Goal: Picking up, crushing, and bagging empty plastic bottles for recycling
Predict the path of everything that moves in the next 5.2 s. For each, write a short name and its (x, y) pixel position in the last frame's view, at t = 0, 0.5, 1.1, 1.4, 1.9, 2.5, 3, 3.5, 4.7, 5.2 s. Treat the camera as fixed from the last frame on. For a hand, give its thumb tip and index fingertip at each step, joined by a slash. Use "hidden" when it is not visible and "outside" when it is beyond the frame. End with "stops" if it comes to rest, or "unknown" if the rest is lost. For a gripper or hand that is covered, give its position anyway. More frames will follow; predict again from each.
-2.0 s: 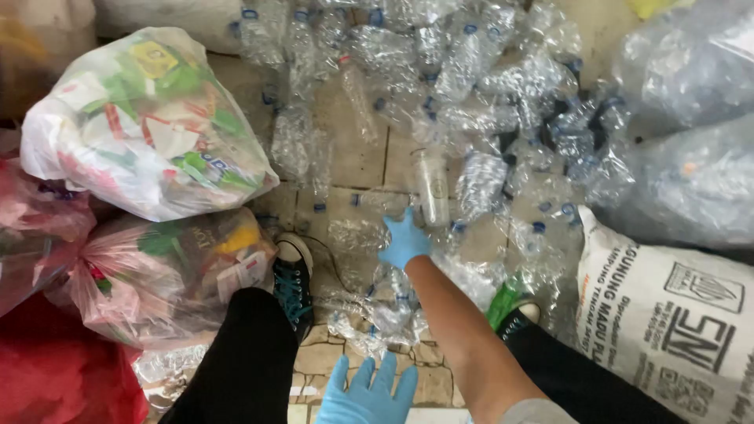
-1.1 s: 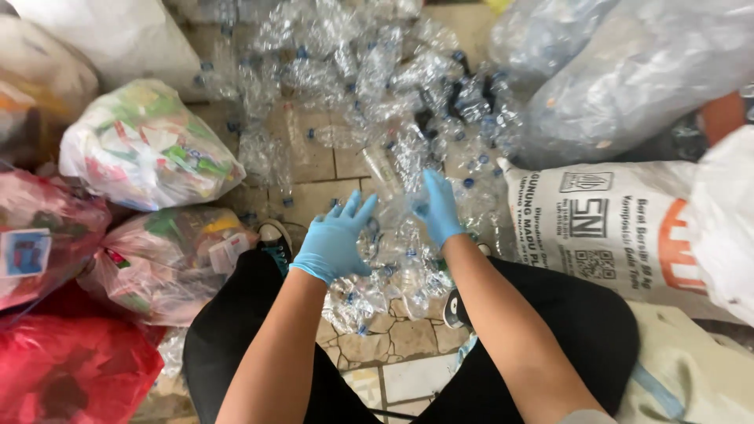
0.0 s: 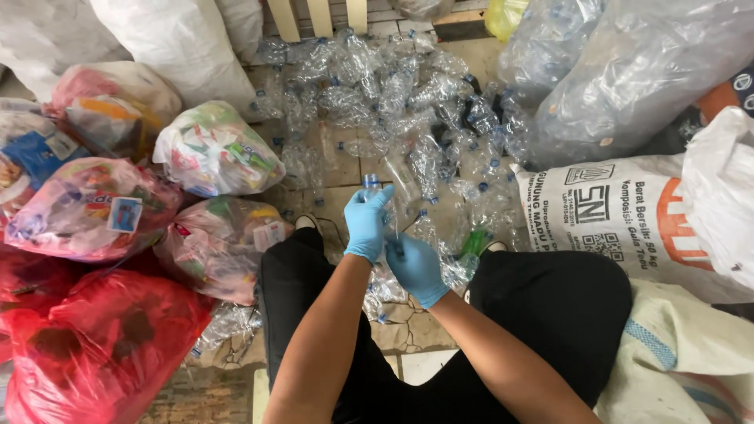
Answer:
clear plastic bottle with blue neck ring: (386, 220) (397, 235) (385, 227) (387, 227) (391, 246) (383, 231) (396, 261) (386, 227) (407, 220) (702, 269)
left hand: (391, 187)/(376, 198) (402, 207)/(401, 204) (386, 191)/(371, 188) (395, 200)/(392, 196) (409, 214)/(409, 207) (388, 201)/(378, 200) (395, 227)/(397, 229) (389, 200)/(385, 201) (416, 205)/(405, 195) (409, 226)/(406, 200)
right hand: (386, 247)/(390, 244) (399, 260)/(385, 275) (370, 250)/(385, 238) (398, 244)/(393, 233) (392, 266)/(386, 261) (396, 230)/(384, 225) (409, 284)/(372, 287) (376, 248)/(387, 252) (403, 232)/(415, 236) (686, 270)/(704, 257)

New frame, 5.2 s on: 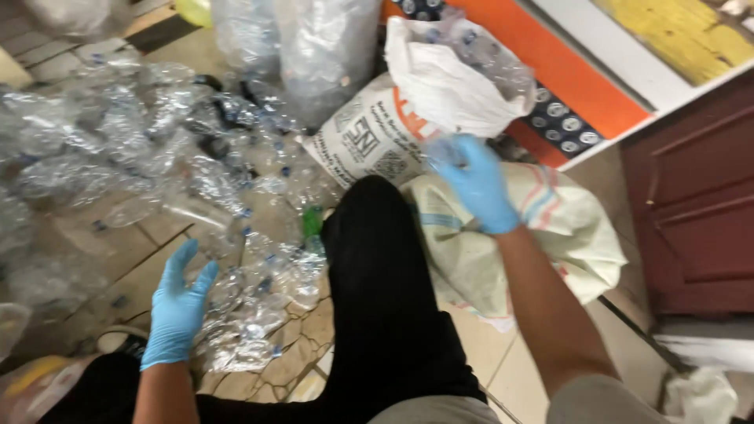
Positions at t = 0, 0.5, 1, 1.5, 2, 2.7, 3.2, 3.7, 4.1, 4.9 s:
clear plastic bottle with blue neck ring: (448, 153) (495, 226) hidden hidden hidden hidden hidden hidden hidden hidden
clear plastic bottle with blue neck ring: hidden hidden hidden hidden (294, 263) (170, 284) (182, 314) (217, 334) (216, 328) (206, 369)
left hand: (212, 273)/(192, 248) (223, 281)/(204, 259) (219, 292)/(194, 269) (253, 290)/(247, 289) (244, 303)/(234, 297) (167, 264)/(133, 263) (160, 283)/(156, 287) (163, 299)/(181, 301) (184, 279)/(182, 283) (178, 328)/(185, 321)
right hand: (437, 163)/(441, 145) (521, 228)/(527, 207) (345, 171)/(326, 145) (256, 264)/(277, 260) (258, 276)/(277, 253) (183, 321)/(179, 276) (190, 353)/(212, 340) (232, 335)/(230, 351) (208, 353)/(211, 328) (232, 375)/(229, 364)

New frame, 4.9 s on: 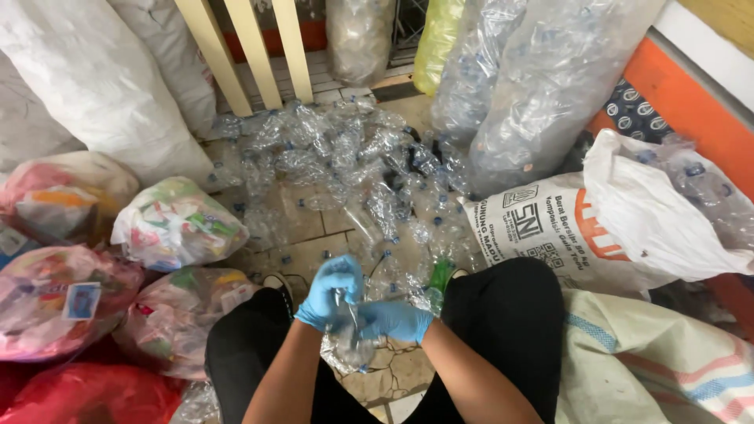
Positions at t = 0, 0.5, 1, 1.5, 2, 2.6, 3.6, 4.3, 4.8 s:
clear plastic bottle with blue neck ring: (346, 322) (348, 302) (346, 302) (354, 309) (356, 290) (353, 291) (360, 304) (361, 277) (358, 281)
left hand: (348, 281)/(353, 280) (342, 267)/(341, 272) (346, 262)/(350, 262) (354, 262)/(358, 268) (366, 254)/(364, 259) (350, 247)/(350, 249) (364, 252)/(368, 259) (370, 249)/(369, 253) (356, 244)/(353, 250)
right hand: (359, 338)/(356, 331) (341, 326)/(362, 329) (345, 319)/(339, 301) (349, 328)/(355, 338) (345, 315)/(354, 313) (344, 305)/(359, 304) (354, 329)/(349, 325) (350, 298)/(356, 299) (355, 307)/(357, 311)

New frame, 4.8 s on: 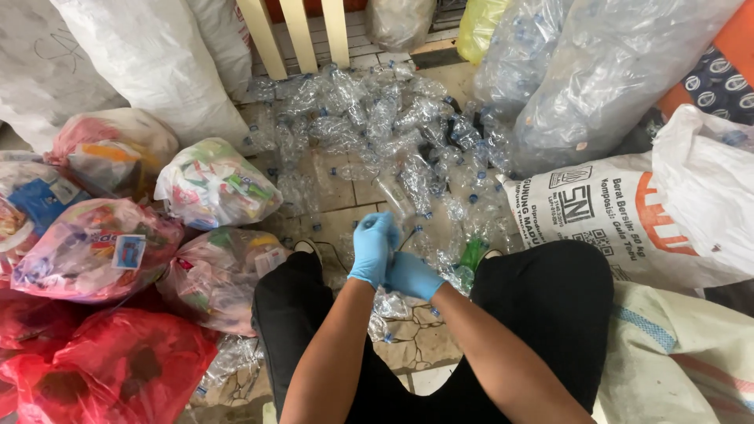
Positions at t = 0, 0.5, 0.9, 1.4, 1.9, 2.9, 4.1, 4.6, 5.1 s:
clear plastic bottle with blue neck ring: (389, 252) (387, 242) (481, 189) (752, 259) (693, 344) (671, 342) hidden hidden hidden
pale green woven sack with red and blue stripes: (679, 359) (679, 359) (679, 359) (679, 359) (679, 359) (679, 359) (655, 309) (710, 315) (676, 302)
left hand: (389, 215)/(385, 221) (385, 213)/(381, 216) (389, 212)/(386, 192) (412, 235)/(413, 214) (400, 244)/(400, 230) (516, 289)/(535, 259) (546, 263)/(567, 243) (511, 227)/(526, 209) (387, 238)/(377, 228)
right hand: (383, 278)/(386, 282) (382, 257)/(385, 254) (452, 211)/(456, 208) (682, 256)/(683, 250) (689, 353)/(714, 327) (736, 346)/outside (749, 261)/outside (507, 120)/(504, 124) (416, 238)/(423, 237)

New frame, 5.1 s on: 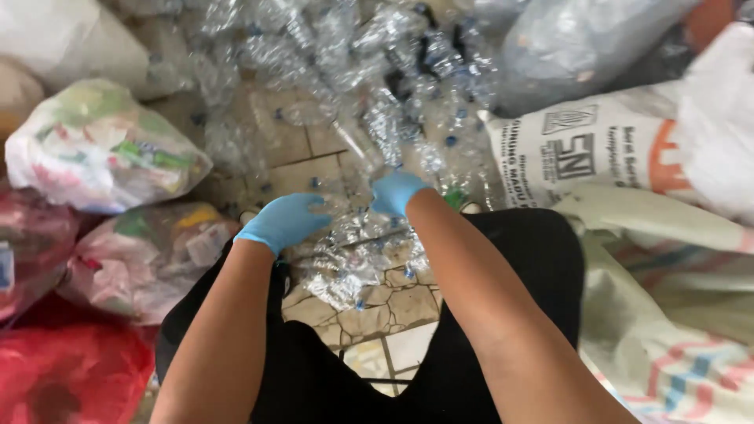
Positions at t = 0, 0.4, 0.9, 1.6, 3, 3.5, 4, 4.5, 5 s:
clear plastic bottle with blue neck ring: hidden hidden hidden (324, 201) (297, 224) (344, 239) (337, 220) (336, 234) (344, 283)
left hand: (337, 218)/(328, 201) (346, 206)/(329, 192) (342, 219)/(331, 195) (339, 184)/(332, 162) (277, 184)/(276, 186) (339, 217)/(344, 207) (334, 188)/(327, 196) (305, 199)/(324, 190) (318, 220)/(345, 221)
right hand: (377, 208)/(387, 204) (380, 231)/(383, 215) (374, 233)/(375, 202) (374, 166)/(353, 173) (318, 262)/(321, 244) (349, 274)/(345, 269) (343, 231)/(348, 234) (355, 249)/(345, 242) (364, 322)/(345, 324)

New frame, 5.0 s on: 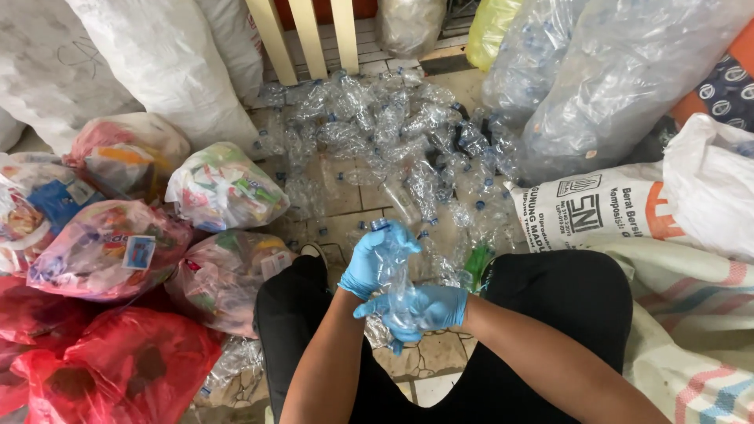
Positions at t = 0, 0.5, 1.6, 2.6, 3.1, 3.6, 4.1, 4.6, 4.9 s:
clear plastic bottle with blue neck ring: (396, 280) (399, 263) (399, 269) (401, 272) (392, 274) (397, 247) (432, 218) (688, 290) hidden
left hand: (381, 229)/(399, 234) (412, 233)/(410, 232) (407, 241)/(404, 242) (386, 229)/(389, 233) (395, 232)/(406, 249) (413, 231)/(409, 234) (419, 239)/(412, 201) (403, 242)/(411, 212) (402, 241)/(406, 230)
right hand: (410, 313)/(394, 317) (400, 292)/(394, 278) (401, 297)/(404, 300) (410, 267)/(394, 271) (388, 287)/(383, 289) (388, 260)/(390, 261) (448, 222)/(445, 216) (665, 294)/(708, 280) (679, 286)/(705, 268)

